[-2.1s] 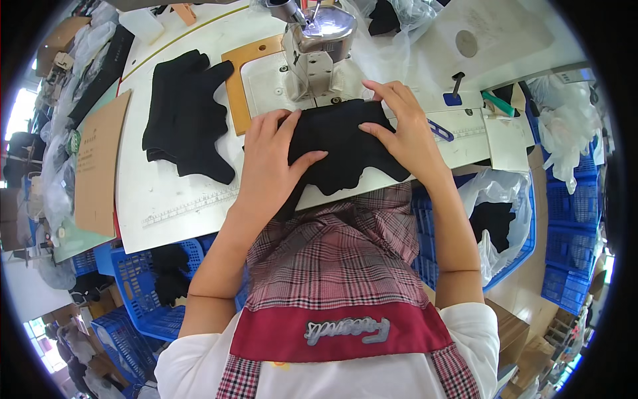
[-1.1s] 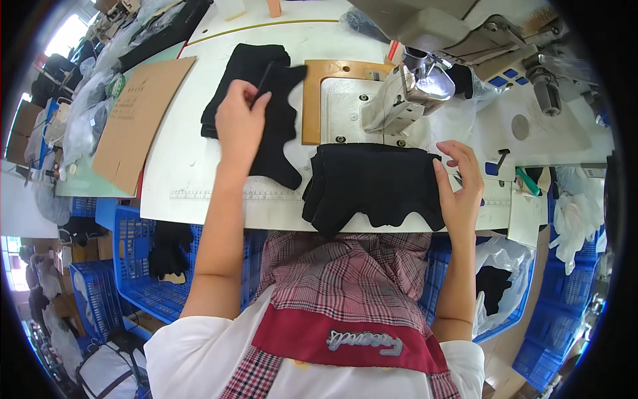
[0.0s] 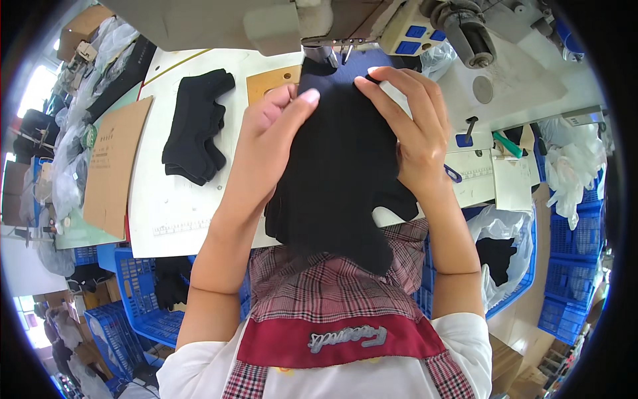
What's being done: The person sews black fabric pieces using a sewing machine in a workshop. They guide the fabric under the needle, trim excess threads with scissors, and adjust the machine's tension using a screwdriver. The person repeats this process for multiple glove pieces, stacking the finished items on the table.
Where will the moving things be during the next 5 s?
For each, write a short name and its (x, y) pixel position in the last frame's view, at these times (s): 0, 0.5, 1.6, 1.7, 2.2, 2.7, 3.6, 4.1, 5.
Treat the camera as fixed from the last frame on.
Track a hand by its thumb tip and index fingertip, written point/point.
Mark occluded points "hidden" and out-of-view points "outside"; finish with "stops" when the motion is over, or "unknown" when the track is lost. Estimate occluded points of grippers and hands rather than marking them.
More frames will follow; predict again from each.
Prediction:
black fabric piece: (339, 160) (345, 133) (343, 131) (343, 132) (341, 132) (341, 132) (307, 134) (204, 150) (226, 159)
left hand: (311, 84)/(322, 103) (320, 75)/(332, 78) (320, 79)/(333, 82) (320, 79)/(333, 84) (319, 80)/(331, 82) (318, 81)/(333, 83) (279, 90)/(285, 87) (178, 140)/(189, 131) (196, 145)/(206, 135)
right hand: (382, 122)/(368, 82) (375, 127)/(362, 92) (371, 125)/(359, 93) (371, 125)/(359, 93) (370, 125)/(357, 93) (371, 124)/(358, 93) (383, 124)/(370, 93) (372, 59)/(378, 45) (342, 51)/(358, 35)

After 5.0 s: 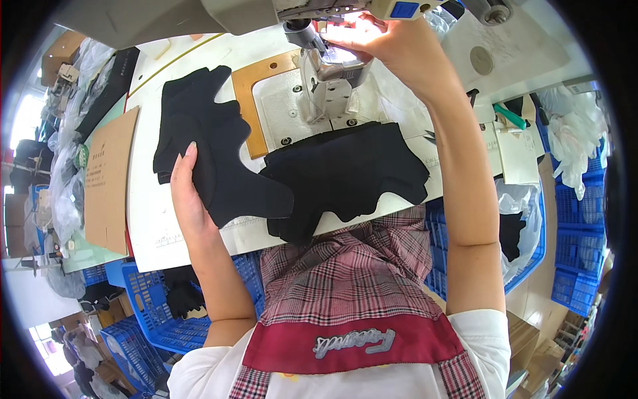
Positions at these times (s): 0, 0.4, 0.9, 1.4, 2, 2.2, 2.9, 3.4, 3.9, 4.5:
black fabric piece: (219, 160) (218, 158) (220, 162) (228, 150) (215, 132) (204, 131) (212, 132) stops
left hand: (186, 149)/(196, 138) (186, 150)/(196, 140) (185, 153)/(197, 143) (194, 139)/(204, 132) (198, 115)/(202, 126) (188, 124)/(171, 124) (287, 64)/(294, 69) (301, 67)/(304, 71) (305, 66)/(306, 73) (300, 65)/(303, 72)
right hand: (329, 31)/(343, 13) (361, 45)/(325, 35) (367, 38)/(320, 31) (357, 37)/(321, 14) (346, 31)/(340, 17) (348, 32)/(342, 24) (344, 39)/(334, 20) (326, 38)/(331, 3) (326, 33)/outside (324, 33)/(329, 2)

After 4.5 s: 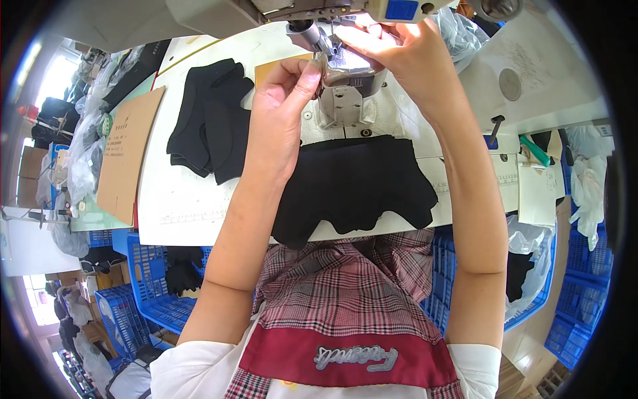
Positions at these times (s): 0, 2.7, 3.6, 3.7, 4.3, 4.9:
left hand: (315, 68)/(319, 75) (321, 60)/(321, 61) (308, 68)/(312, 66) (304, 70)/(305, 69) (306, 67)/(312, 64) (308, 63)/(314, 61)

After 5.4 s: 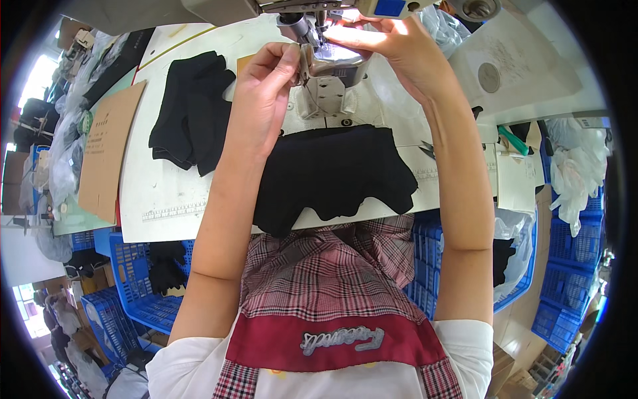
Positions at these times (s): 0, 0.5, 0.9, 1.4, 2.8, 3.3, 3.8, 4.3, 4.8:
long green-handled screwdriver: (511, 139) (511, 139) (511, 139) (511, 139) (511, 139) (497, 129) (548, 209) (471, 132) (473, 97)
left hand: (292, 52)/(298, 54) (287, 55)/(296, 55) (288, 56)/(295, 52) (286, 55)/(295, 52) (261, 59)/(270, 56) (255, 59)/(250, 51) (413, 136)/(415, 133) (437, 70)/(449, 97) (437, 43)/(448, 64)
right hand: (334, 31)/(342, 30) (330, 32)/(335, 13) (330, 28)/(331, 2) (328, 27)/(328, 11) (429, 105)/(431, 90) (501, 135)/(508, 133) (561, 240)/(567, 232) (508, 181)/(513, 160) (513, 136)/(518, 118)

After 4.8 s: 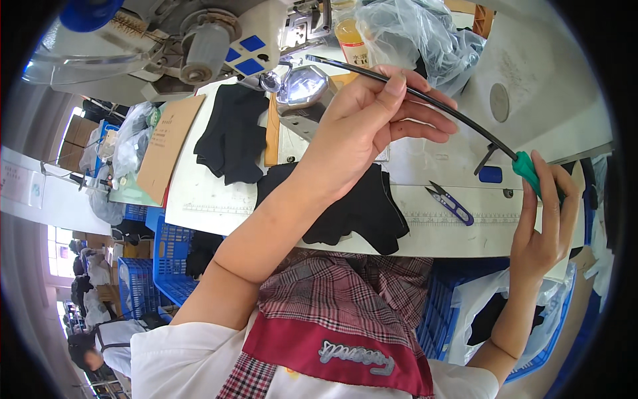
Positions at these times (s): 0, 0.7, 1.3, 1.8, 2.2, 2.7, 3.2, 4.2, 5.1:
long green-handled screwdriver: (478, 131) (476, 123) (467, 130) (471, 119) (469, 115) (465, 109) (471, 107) (467, 103) (473, 149)
left hand: (399, 69)/(432, 91) (386, 67)/(429, 86) (386, 74)/(425, 96) (386, 68)/(430, 89) (310, 122)/(268, 102) (328, 118)/(323, 110) (330, 119)/(323, 111) (331, 120)/(317, 105) (324, 110)/(313, 93)
right hand: (534, 181)/(537, 155) (539, 175)/(540, 148) (523, 173)/(531, 149) (529, 164)/(542, 133) (520, 155)/(529, 122) (525, 145)/(527, 114) (533, 146)/(530, 115) (529, 148)/(525, 118) (498, 192)/(503, 170)

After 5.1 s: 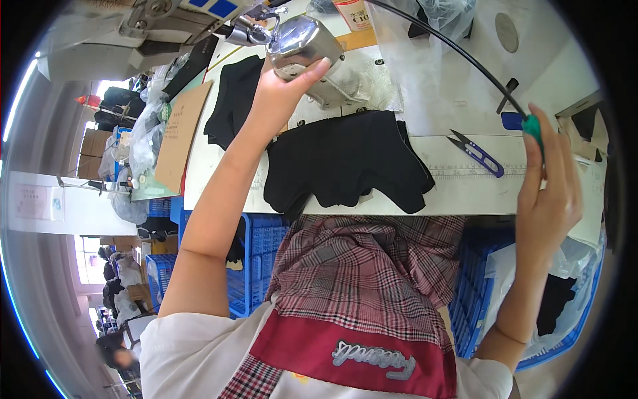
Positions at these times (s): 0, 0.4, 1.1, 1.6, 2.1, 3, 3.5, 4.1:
long green-handled screwdriver: (492, 80) (475, 99) (451, 134) stops
left hand: (328, 66)/(316, 54) (332, 63)/(322, 54) (358, 75)/(326, 47) (360, 75)/(327, 45) (362, 75)/(327, 46) (364, 75)/(328, 46) (361, 75)/(333, 46) (306, 55)/(308, 52)
right hand: (529, 135)/(530, 108) (504, 143)/(507, 124) (438, 57)/(432, 42) (321, 22)/(330, 19) (317, 20)/(328, 17) (323, 21)/(334, 18) (323, 22)/(329, 23) (399, 106)/(398, 82)

